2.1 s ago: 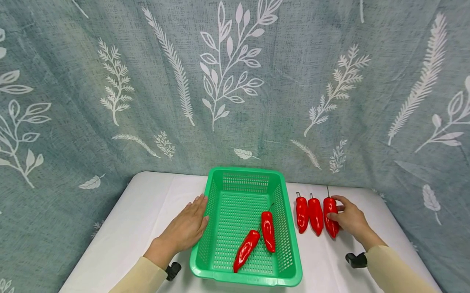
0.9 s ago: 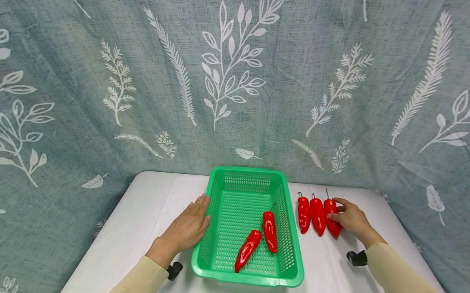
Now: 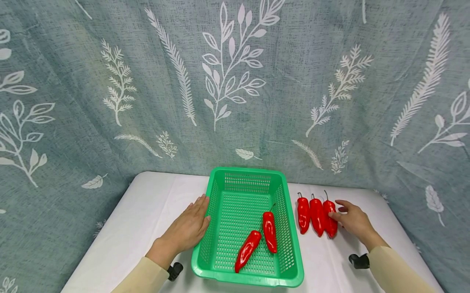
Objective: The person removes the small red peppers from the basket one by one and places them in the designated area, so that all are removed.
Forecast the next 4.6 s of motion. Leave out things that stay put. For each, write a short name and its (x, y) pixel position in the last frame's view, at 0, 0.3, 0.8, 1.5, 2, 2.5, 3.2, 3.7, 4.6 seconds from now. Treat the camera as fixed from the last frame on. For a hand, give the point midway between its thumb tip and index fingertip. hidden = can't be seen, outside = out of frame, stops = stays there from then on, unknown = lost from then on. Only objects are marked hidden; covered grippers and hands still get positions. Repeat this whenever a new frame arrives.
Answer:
small red pepper: (248, 249) (248, 249) (248, 249) (248, 249) (248, 249) (242, 248) (239, 247) (242, 241) (246, 216)
right hand: (335, 205) (334, 202) (322, 197) (282, 196) (252, 214) (239, 217) (240, 228) (241, 224) (246, 203)

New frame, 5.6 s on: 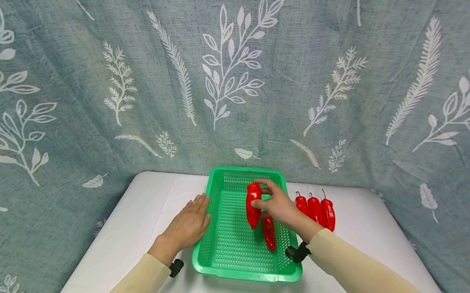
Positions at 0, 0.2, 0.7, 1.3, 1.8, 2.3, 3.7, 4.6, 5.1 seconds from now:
small red pepper: (253, 205) (257, 204) (267, 203) (280, 201) (294, 199) (308, 198) (342, 205) (343, 213) (342, 213)
right hand: (257, 190) (260, 188) (270, 187) (281, 185) (294, 184) (307, 184) (341, 192) (343, 203) (341, 204)

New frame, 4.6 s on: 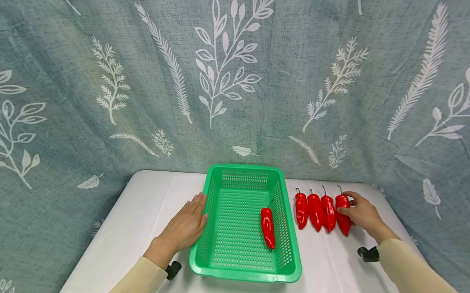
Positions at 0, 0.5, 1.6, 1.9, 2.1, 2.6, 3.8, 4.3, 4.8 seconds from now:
small red pepper: (268, 228) (268, 228) (268, 228) (268, 228) (268, 228) (268, 228) (268, 228) (260, 227) (257, 229)
right hand: (343, 200) (342, 201) (345, 200) (339, 197) (331, 195) (305, 187) (250, 208) (250, 208) (254, 214)

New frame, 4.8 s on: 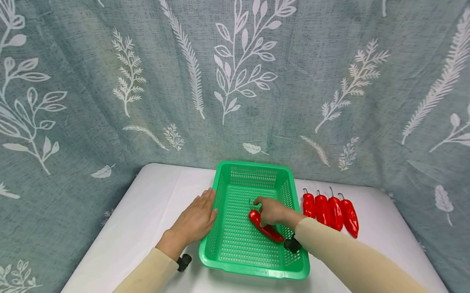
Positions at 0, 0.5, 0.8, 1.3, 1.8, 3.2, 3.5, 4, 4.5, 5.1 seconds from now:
small red pepper: (265, 227) (254, 222) (254, 214) (257, 205) (261, 201) (275, 200) (279, 200) (286, 198) (298, 199) (328, 202)
right hand: (262, 212) (254, 210) (255, 201) (259, 191) (266, 187) (278, 186) (281, 185) (290, 184) (301, 184) (331, 188)

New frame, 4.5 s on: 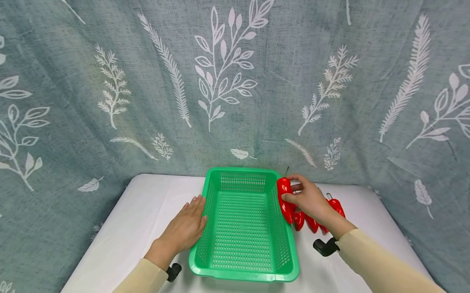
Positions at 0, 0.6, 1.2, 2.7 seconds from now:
small red pepper: (286, 200) (316, 202) (340, 207) (352, 220)
right hand: (288, 185) (316, 188) (340, 194) (352, 208)

